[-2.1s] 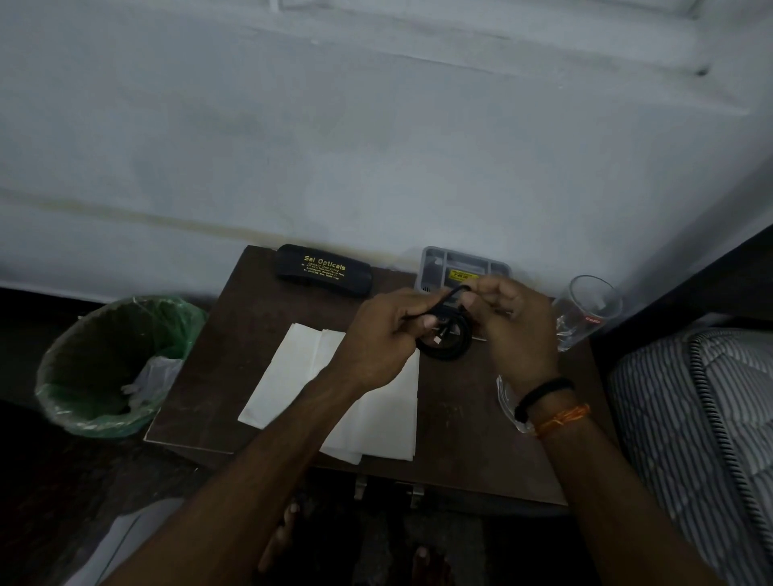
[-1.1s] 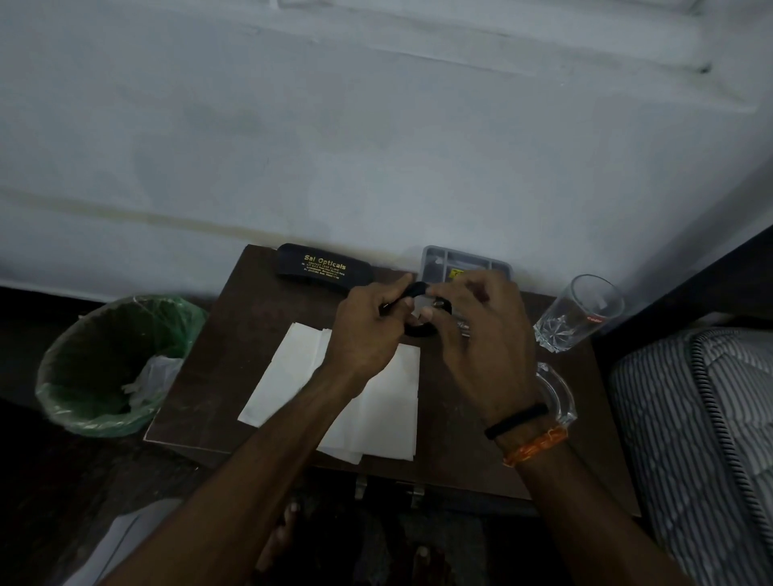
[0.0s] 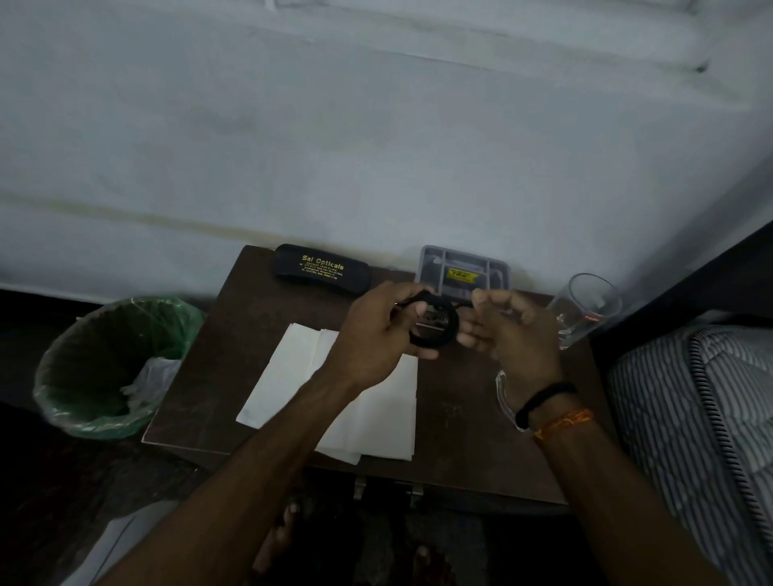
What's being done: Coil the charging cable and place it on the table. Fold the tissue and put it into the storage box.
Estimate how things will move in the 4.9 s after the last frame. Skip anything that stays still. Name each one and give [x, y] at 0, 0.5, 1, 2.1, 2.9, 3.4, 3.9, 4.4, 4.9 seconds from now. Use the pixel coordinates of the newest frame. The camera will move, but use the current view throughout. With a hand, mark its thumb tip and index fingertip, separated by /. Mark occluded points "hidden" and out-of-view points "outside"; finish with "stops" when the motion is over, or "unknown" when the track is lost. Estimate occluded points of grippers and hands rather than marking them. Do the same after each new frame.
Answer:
black charging cable: [431, 320] [432, 311] [436, 313] [396, 336] [359, 308] stops
white paper tissue: [371, 399] [371, 399] [371, 399] [371, 399] [371, 399] [364, 394] [369, 391] [392, 367] [431, 356]
left hand: [421, 308]/[430, 294] [419, 303]/[432, 287] [422, 310]/[433, 286] [384, 323]/[374, 315] [313, 326]/[312, 323] [331, 353]/[327, 332] [335, 362]/[330, 331] [365, 339]/[345, 315] [409, 337]/[414, 314]
right hand: [477, 295]/[475, 296] [440, 307]/[435, 298] [446, 312]/[444, 292] [411, 339]/[421, 338] [378, 316]/[386, 315] [377, 380]/[401, 333] [374, 388]/[403, 350] [412, 348]/[409, 328] [445, 356]/[467, 333]

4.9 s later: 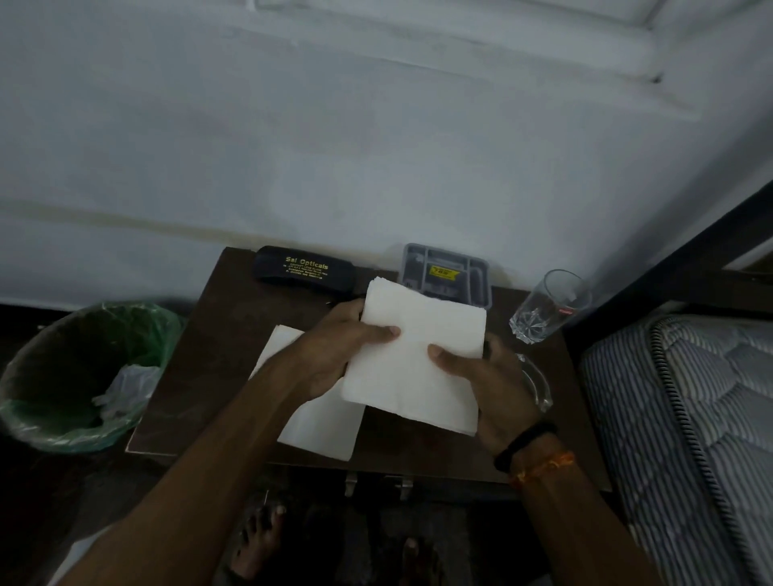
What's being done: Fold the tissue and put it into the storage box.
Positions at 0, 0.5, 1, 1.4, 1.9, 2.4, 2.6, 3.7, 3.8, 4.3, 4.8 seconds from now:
white paper tissue: [417, 353] [429, 344] [430, 341] [420, 336] [429, 329] [427, 347] [439, 337] [426, 326] [422, 326] stops
left hand: [397, 335]/[401, 312] [396, 343]/[396, 311] [410, 347]/[404, 306] [402, 330]/[395, 303] [389, 326]/[400, 307] [376, 329]/[402, 324] [385, 343]/[403, 290] [425, 316]/[419, 292] [427, 312]/[414, 291] [422, 316]/[413, 294] [428, 317]/[401, 265]
right hand: [432, 352]/[452, 330] [464, 335]/[462, 313] [449, 342]/[459, 307] [441, 338]/[443, 313] [457, 335]/[445, 313] [460, 324]/[453, 318] [465, 322]/[485, 288] [435, 339]/[436, 314] [435, 334]/[433, 313] [437, 325]/[429, 316] [438, 324]/[438, 307]

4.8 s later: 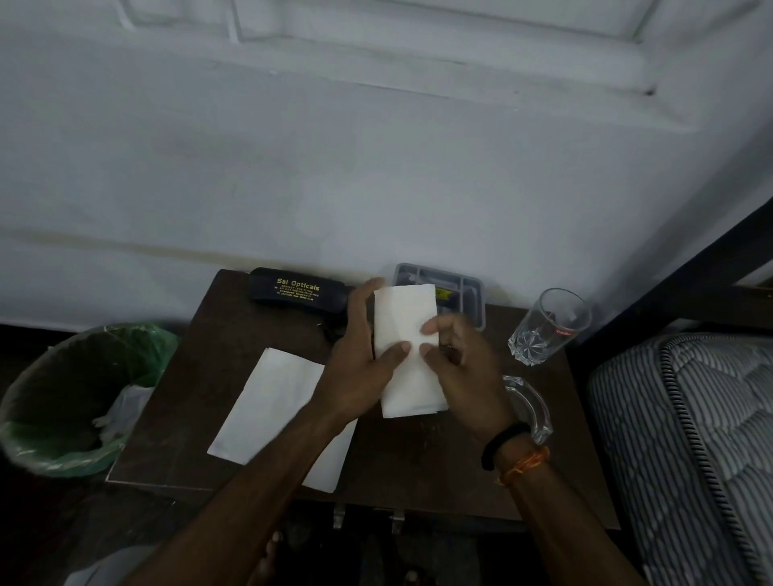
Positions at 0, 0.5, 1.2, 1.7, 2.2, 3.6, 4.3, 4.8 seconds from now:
white paper tissue: [408, 350] [419, 354] [420, 346] [460, 243] [465, 235] [463, 238] [458, 241] [459, 246]
left hand: [413, 341]/[386, 287] [408, 387]/[415, 318] [402, 362]/[416, 299] [430, 260]/[442, 230] [444, 245]/[443, 216] [436, 272]/[429, 248] [447, 274]/[436, 257] [451, 273]/[436, 255]
right hand: [425, 347]/[424, 330] [432, 359]/[429, 312] [426, 359]/[428, 327] [462, 257]/[463, 239] [467, 257]/[477, 247] [454, 278]/[468, 263] [447, 268]/[462, 269] [455, 274]/[465, 272]

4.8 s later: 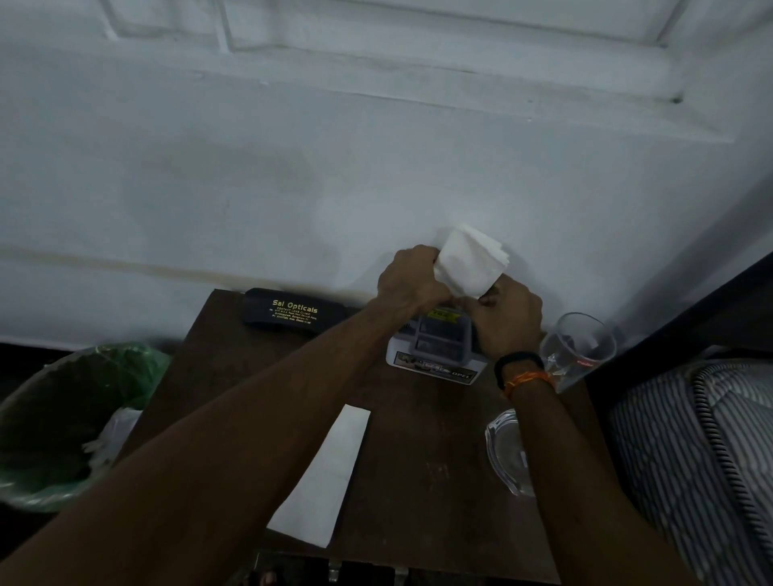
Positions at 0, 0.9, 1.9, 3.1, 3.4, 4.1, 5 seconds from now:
white paper tissue: [467, 266] [461, 282] stops
white paper tissue: [324, 474] [324, 474] [324, 474] [333, 445] [380, 423] [411, 409] [411, 387]
left hand: [459, 295]/[442, 274] [439, 299]/[439, 275] [317, 366]/[310, 361] [312, 417]/[303, 373] [358, 404]/[368, 375] [382, 418]/[385, 378] [375, 409]/[390, 376]
right hand: [463, 296]/[474, 294] [469, 297]/[486, 273] [441, 342]/[434, 336] [353, 433]/[347, 400] [404, 412]/[395, 377] [410, 423]/[421, 384] [426, 410]/[419, 375]

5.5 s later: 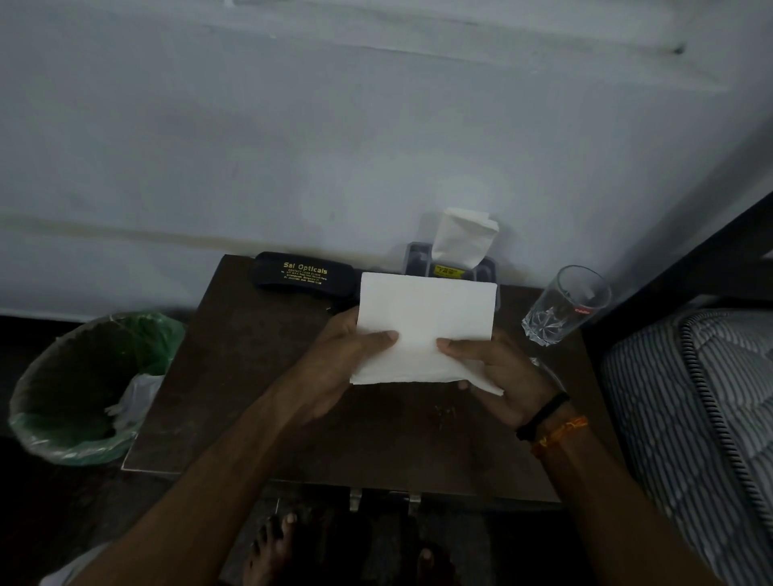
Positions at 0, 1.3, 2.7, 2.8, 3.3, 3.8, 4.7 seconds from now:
white paper tissue: [426, 331] [421, 340] [430, 368] [428, 358] [437, 326] [446, 295] [469, 232]
left hand: [397, 336]/[402, 310] [376, 335]/[374, 333] [411, 397]/[422, 365] [412, 387]/[420, 353] [435, 355]/[428, 321] [431, 344]/[418, 323] [457, 233]/[435, 199]
right hand: [441, 344]/[432, 324] [487, 314]/[471, 338] [490, 309]/[478, 310] [515, 291]/[501, 297] [435, 330]/[431, 317] [440, 335]/[449, 301] [481, 229]/[496, 269]

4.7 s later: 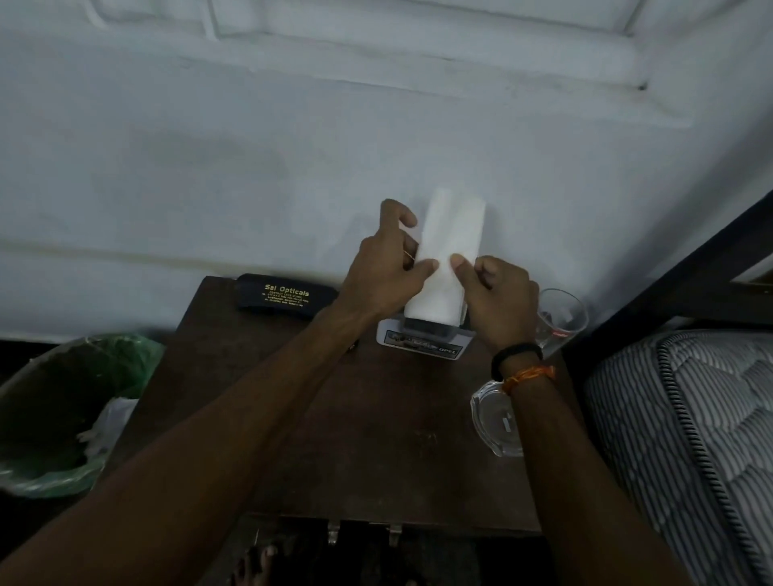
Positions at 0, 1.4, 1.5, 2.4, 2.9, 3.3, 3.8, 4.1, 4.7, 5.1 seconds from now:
white paper tissue: [446, 257] [454, 252] [452, 255] [444, 263] [447, 263] [448, 265] [451, 269] [443, 276] [444, 283] [444, 283]
left hand: [435, 258]/[413, 224] [425, 300]/[432, 279] [422, 301]/[430, 285] [416, 305]/[416, 301] [412, 304]/[413, 300] [418, 306]/[413, 302] [420, 282]/[409, 268] [418, 289]/[406, 266] [425, 296]/[408, 266] [425, 302]/[407, 269]
right hand: [458, 254]/[474, 293] [443, 306]/[446, 283] [441, 307]/[446, 285] [449, 318]/[443, 297] [443, 299]/[485, 252] [446, 308]/[483, 250] [451, 295]/[483, 270] stops

